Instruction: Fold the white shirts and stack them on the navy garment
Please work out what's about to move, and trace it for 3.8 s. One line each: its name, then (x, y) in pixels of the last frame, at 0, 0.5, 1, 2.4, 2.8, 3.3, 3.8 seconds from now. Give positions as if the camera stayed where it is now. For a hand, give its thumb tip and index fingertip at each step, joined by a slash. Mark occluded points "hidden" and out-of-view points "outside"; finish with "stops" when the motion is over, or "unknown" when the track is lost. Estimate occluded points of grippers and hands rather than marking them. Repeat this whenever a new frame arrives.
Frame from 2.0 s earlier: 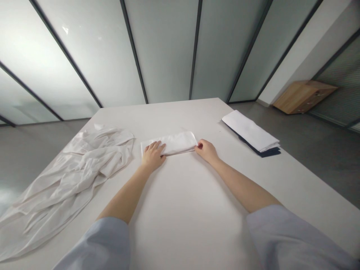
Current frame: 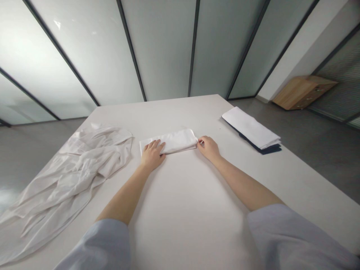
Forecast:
folded white shirt: (170, 143) (170, 143) (170, 145) (169, 146) (174, 149) (174, 154) (175, 151)
left hand: (163, 154)/(165, 144) (162, 155)/(164, 144) (165, 154)/(164, 144) (154, 145)/(146, 139) (153, 144)/(147, 141) (168, 158)/(163, 154) (174, 152)/(173, 145)
right hand: (198, 143)/(197, 144) (198, 142)/(199, 145) (195, 148)/(191, 140) (200, 139)/(200, 146) (200, 139)/(202, 137) (186, 153)/(186, 154) (183, 154)/(182, 147)

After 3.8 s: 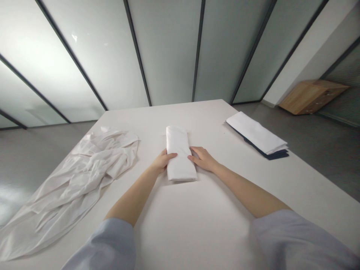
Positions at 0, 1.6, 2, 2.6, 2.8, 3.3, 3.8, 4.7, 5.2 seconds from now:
folded white shirt: (179, 154) (260, 123) (254, 128) (264, 131) stops
white long-sleeved button-up shirt: (102, 157) (102, 157) (102, 157) (102, 157) (102, 157) (102, 157) (102, 157) (147, 138) (181, 146)
left hand: (179, 155)/(178, 148) (172, 156)/(173, 155) (172, 156)/(173, 155) (168, 154)/(166, 148) (165, 155)/(161, 148) (166, 155)/(162, 148) (143, 148)/(142, 142) (177, 136)/(178, 138) (181, 160)/(183, 152)
right hand: (188, 157)/(187, 150) (262, 111)/(265, 114) (259, 121)/(265, 121) (203, 145)/(202, 141) (197, 151)/(195, 146) (198, 151)/(197, 146) (198, 152)/(196, 146) (209, 140)/(207, 135) (203, 148)/(204, 144)

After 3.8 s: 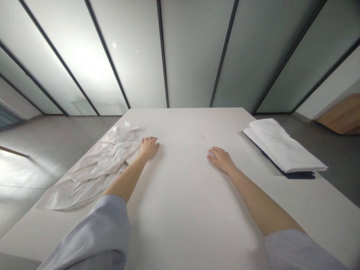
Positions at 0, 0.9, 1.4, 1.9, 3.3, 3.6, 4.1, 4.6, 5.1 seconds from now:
white long-sleeved button-up shirt: (119, 149) (162, 136) (192, 148) (195, 163) (184, 167) (188, 171) (189, 172) (193, 173) (191, 170)
left hand: (157, 144)/(157, 139) (190, 138)/(191, 140) (190, 161)/(193, 155) (187, 150)/(179, 149) (128, 130)/(127, 124) (170, 144)/(170, 141) (166, 148)/(167, 143) (170, 146)/(167, 143) (174, 147)/(168, 141)
right hand: (209, 156)/(207, 151) (222, 147)/(221, 142) (214, 154)/(216, 150) (196, 181)/(200, 180) (219, 160)/(217, 154) (220, 166)/(221, 163) (205, 163)/(198, 157) (293, 134)/(283, 126) (207, 162)/(207, 164)

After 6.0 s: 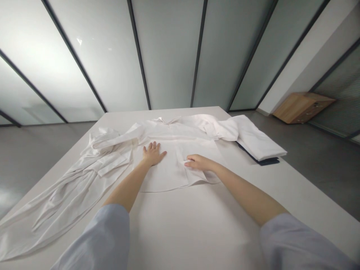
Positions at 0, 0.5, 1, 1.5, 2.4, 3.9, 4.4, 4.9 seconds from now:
white long-sleeved button-up shirt: (177, 151) (178, 156) (179, 167) (180, 183) (180, 184) (180, 184) stops
left hand: (165, 152)/(159, 144) (165, 157)/(159, 148) (161, 151)/(156, 144) (160, 163)/(155, 156) (167, 156)/(162, 148) (165, 152)/(160, 143) (162, 154)/(157, 147) (163, 154)/(157, 147)
right hand: (184, 166)/(186, 170) (195, 160)/(196, 151) (199, 149)/(199, 143) (200, 160)/(203, 156) (186, 140)/(186, 134) (200, 152)/(200, 144) (217, 136)/(217, 139) (216, 143)/(221, 136)

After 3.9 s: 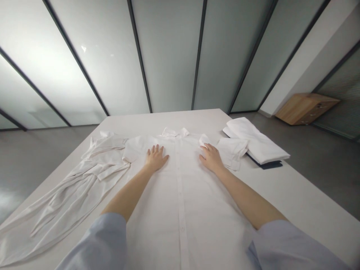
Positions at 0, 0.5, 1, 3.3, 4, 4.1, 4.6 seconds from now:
left hand: (166, 155)/(161, 146) (163, 157)/(157, 150) (163, 158)/(157, 150) (143, 161)/(145, 160) (134, 192)/(131, 188) (131, 198)/(131, 194) (157, 162)/(157, 155)
right hand: (200, 155)/(200, 147) (218, 139)/(218, 142) (217, 145)/(222, 139) (206, 159)/(207, 149) stops

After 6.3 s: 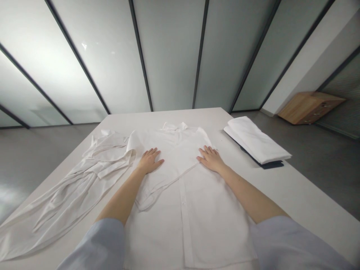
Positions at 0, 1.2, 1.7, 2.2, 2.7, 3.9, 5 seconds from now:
left hand: (162, 160)/(160, 151) (159, 159)/(158, 153) (141, 149)/(139, 146) (141, 142)/(137, 134) (166, 161)/(168, 153) (162, 158)/(167, 155) (136, 154)/(139, 149)
right hand: (197, 158)/(199, 150) (198, 158)/(199, 151) (198, 158)/(199, 151) (197, 158)/(198, 151) (199, 157)/(199, 151) (222, 140)/(221, 137) (226, 171)/(228, 174)

